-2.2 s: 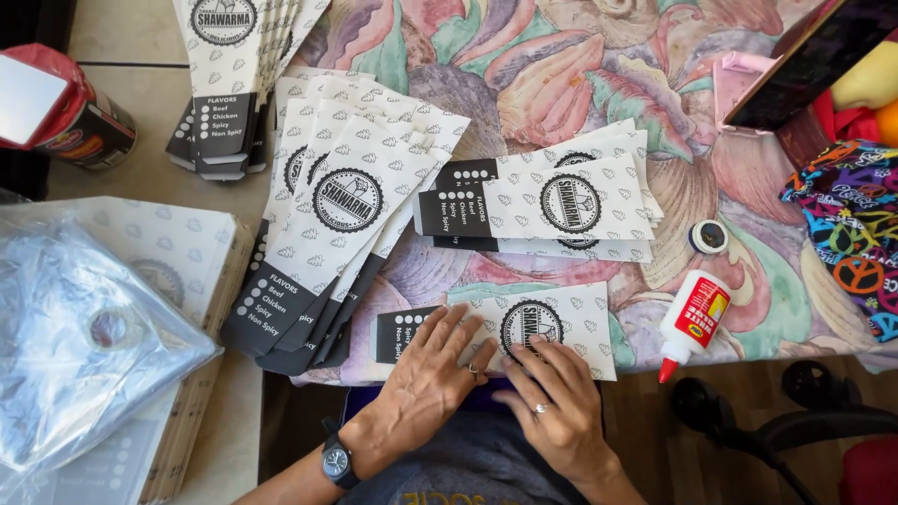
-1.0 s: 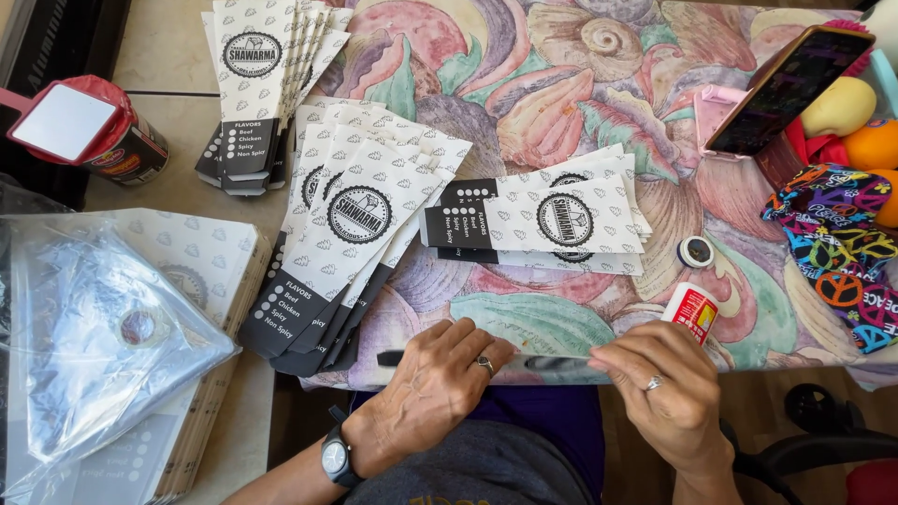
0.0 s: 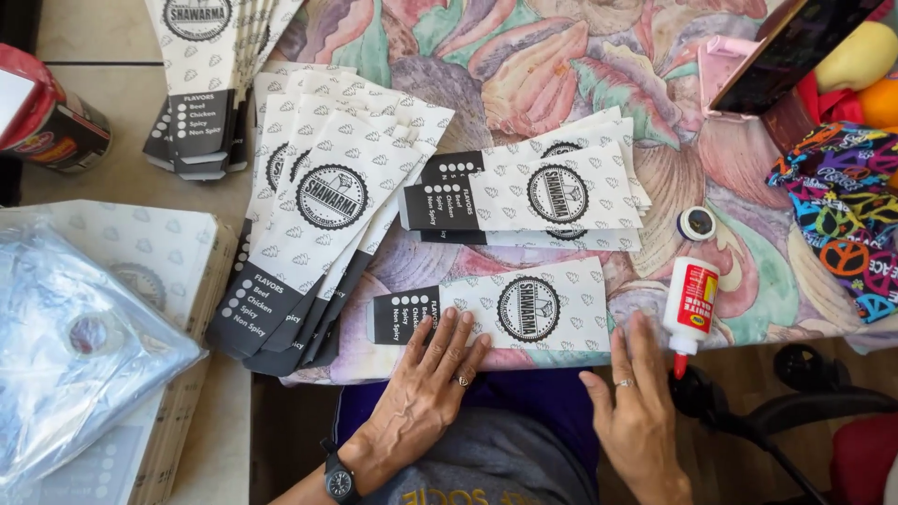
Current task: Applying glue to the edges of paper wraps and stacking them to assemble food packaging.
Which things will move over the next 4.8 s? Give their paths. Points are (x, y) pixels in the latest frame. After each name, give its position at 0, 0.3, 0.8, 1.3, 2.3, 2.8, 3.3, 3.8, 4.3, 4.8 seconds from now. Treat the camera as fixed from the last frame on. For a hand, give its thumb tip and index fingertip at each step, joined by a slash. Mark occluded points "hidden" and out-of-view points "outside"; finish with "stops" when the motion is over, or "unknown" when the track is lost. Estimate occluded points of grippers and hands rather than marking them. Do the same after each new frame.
white glue bottle with red nozzle: (692, 303) (692, 303) (692, 303) (692, 303) (692, 303) (692, 303) (705, 308) (726, 336) (699, 325) (552, 344)
black and white shawarma paper wrap: (497, 309) (494, 310) (493, 304) (501, 312) (540, 204) (534, 175) stops
black and white shawarma paper wrap: (314, 229) (314, 229) (314, 229) (314, 229) (494, 352) (494, 322) (500, 310) (503, 301) stops
left hand: (453, 373)/(488, 337) (473, 374)/(486, 336) (547, 329)/(559, 283) (486, 320)/(465, 269) (449, 357)/(466, 343) (343, 257)/(354, 210) (471, 344)/(480, 329) (476, 323)/(463, 324) (467, 313)/(464, 305) (467, 302)/(463, 303)
right hand: (572, 379)/(609, 329) (495, 388)/(506, 296) (558, 317)/(571, 261) (552, 323)/(592, 260) (583, 282)/(578, 241) (628, 336)/(621, 338) (706, 319)/(722, 305) (728, 344)/(770, 335) (700, 331)/(735, 328) (562, 350)/(585, 333)

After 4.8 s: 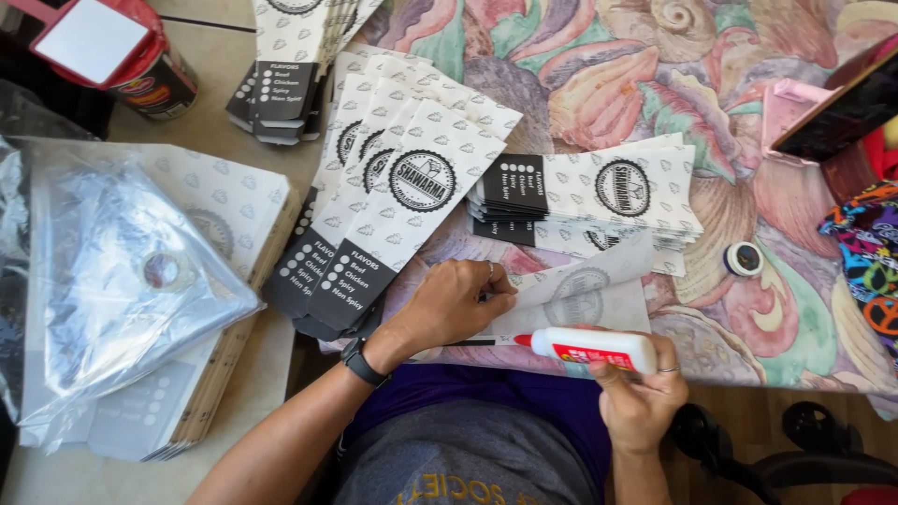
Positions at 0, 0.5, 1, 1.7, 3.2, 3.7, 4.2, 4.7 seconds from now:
white glue bottle with red nozzle: (592, 351) (500, 347) (720, 334) (721, 334) (721, 334) (741, 348) (688, 351) (736, 358)
black and white shawarma paper wrap: (547, 297) (550, 295) (543, 307) (544, 307) (590, 193) stops
black and white shawarma paper wrap: (400, 210) (400, 210) (400, 210) (400, 210) (555, 296) (553, 301) (558, 294) (557, 294)
left hand: (509, 298)/(504, 299) (509, 294)/(502, 298) (520, 382)/(538, 321) (480, 386)/(472, 301) (492, 311)/(509, 290) (489, 315)/(506, 312) (500, 294)/(491, 304) (496, 289)/(486, 290)
right hand: (597, 359)/(622, 347) (504, 360)/(523, 336) (734, 324)/(765, 312) (585, 375)/(648, 309) (640, 333)/(648, 314) (737, 355)/(758, 338) (689, 361)/(731, 351) (734, 365)/(780, 369)

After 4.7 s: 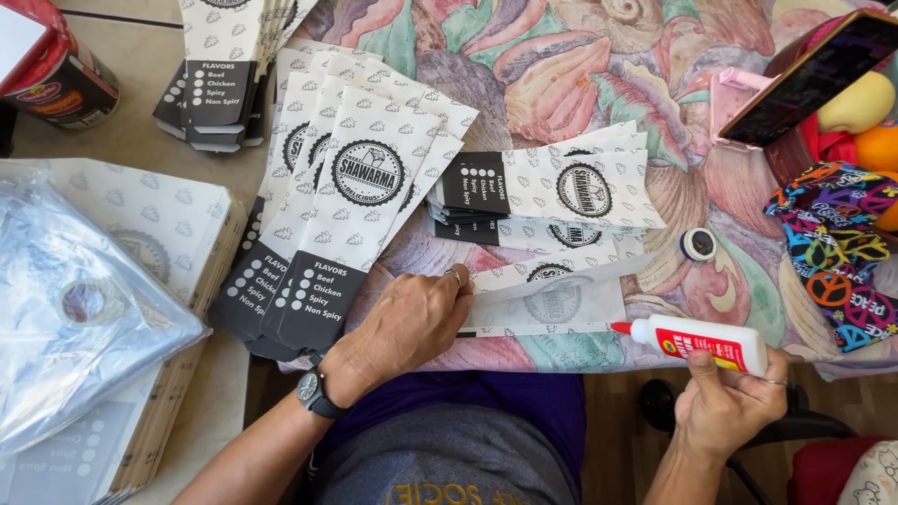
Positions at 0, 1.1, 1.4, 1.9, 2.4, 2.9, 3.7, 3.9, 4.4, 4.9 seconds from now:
white glue bottle with red nozzle: (699, 344) (669, 323) (688, 316) (697, 316) (697, 316) (697, 316) (700, 325) (731, 345) (654, 338) (713, 336)
black and white shawarma paper wrap: (525, 295) (523, 296) (520, 300) (525, 303) (525, 294) (556, 208) (552, 181) stops
black and white shawarma paper wrap: (354, 210) (354, 210) (354, 210) (354, 210) (354, 210) (375, 234) (533, 295) stops
left hand: (463, 293)/(454, 295) (479, 327)/(470, 309) (478, 348)/(497, 312) (444, 371)/(468, 323) (504, 372)/(521, 309) (326, 245)/(324, 200) (472, 326)/(491, 308) (472, 322)/(483, 325) (478, 303)/(467, 308) (475, 299)/(467, 303)
right hand: (697, 350)/(738, 351) (679, 326)/(694, 330) (701, 307)/(727, 288) (531, 387)/(565, 315) (628, 296)/(645, 269) (581, 243)/(567, 229) (699, 332)/(715, 312) (726, 352)/(749, 329) (650, 344)/(687, 330) (704, 339)/(743, 349)

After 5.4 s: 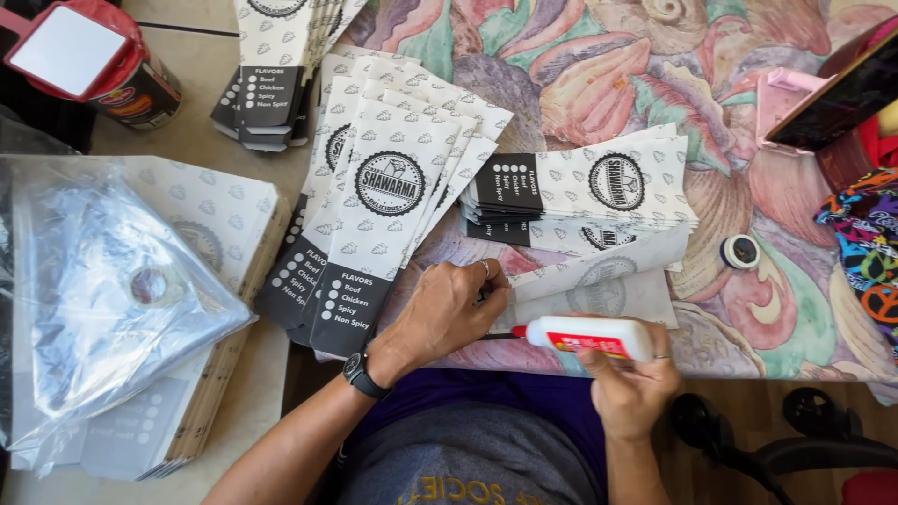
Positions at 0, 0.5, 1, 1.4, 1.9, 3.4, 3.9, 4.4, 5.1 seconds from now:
white glue bottle with red nozzle: (589, 337) (700, 336) (771, 351) (758, 341) (738, 330) stops
black and white shawarma paper wrap: (568, 292) (572, 290) (568, 287) (562, 294) (557, 295) hidden hidden hidden (584, 188)
left hand: (498, 291)/(496, 291) (499, 291)/(497, 290) (499, 293)/(494, 300) (506, 330)/(514, 314) (511, 339)/(517, 327) unknown
right hand: (585, 349)/(615, 331) (691, 343)/(750, 320) (767, 351)/(807, 357) (780, 328)/(792, 322) (545, 364)/(553, 317) unknown

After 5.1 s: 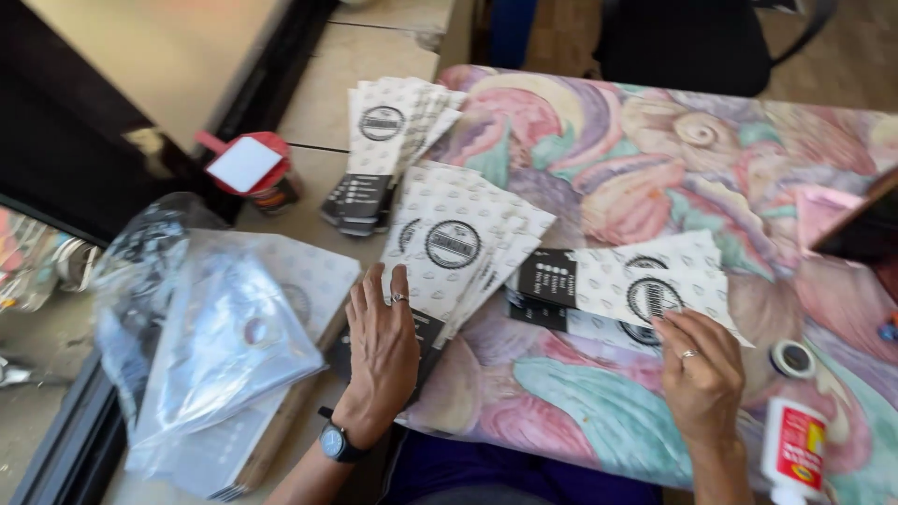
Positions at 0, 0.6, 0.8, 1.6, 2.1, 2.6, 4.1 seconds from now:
white glue bottle with red nozzle: (794, 449) (794, 449) (794, 449) (869, 490) outside (800, 489) (801, 435)
black and white shawarma paper wrap: (434, 274) (617, 359) (612, 393) (611, 391) (615, 392) (620, 389) (612, 387)
left hand: (380, 326)/(397, 268) (558, 395)/(567, 373) (559, 417)/(566, 395) (548, 421)/(570, 408) (551, 413)/(564, 407) (560, 383)/(549, 396) (540, 411)/(551, 399)
right hand: (673, 325)/(654, 319) (646, 403)/(648, 392) (654, 440)/(670, 425) (861, 491)/(897, 488) outside (786, 492)/(850, 503) (807, 428)/(856, 414)

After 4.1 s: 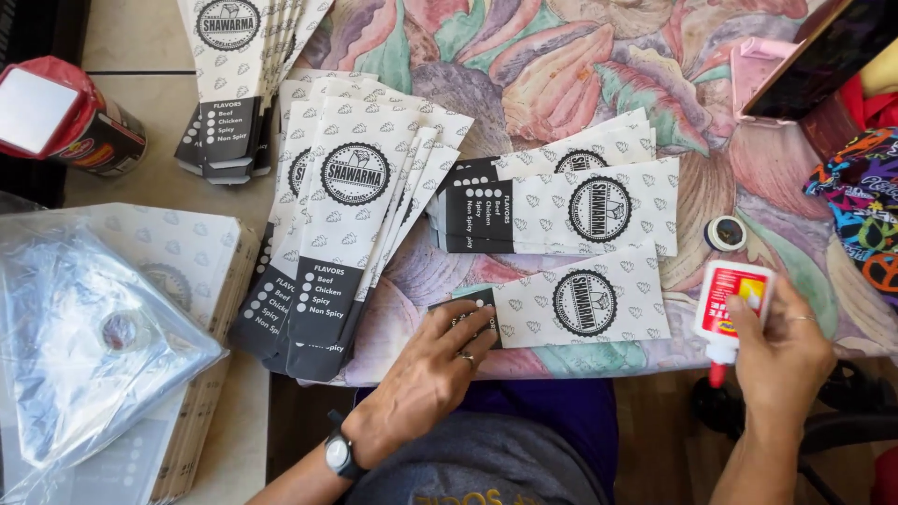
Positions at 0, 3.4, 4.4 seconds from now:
white glue bottle with red nozzle: (732, 307) hidden (779, 347)
black and white shawarma paper wrap: (551, 307) (548, 283) (572, 219)
black and white shawarma paper wrap: (344, 210) (333, 231) (536, 310)
left hand: (480, 347)/(490, 332) (299, 268)/(283, 221) (487, 347)/(491, 342)
right hand: (738, 301)/(782, 279) (557, 321)/(548, 318) (759, 356)/(786, 329)

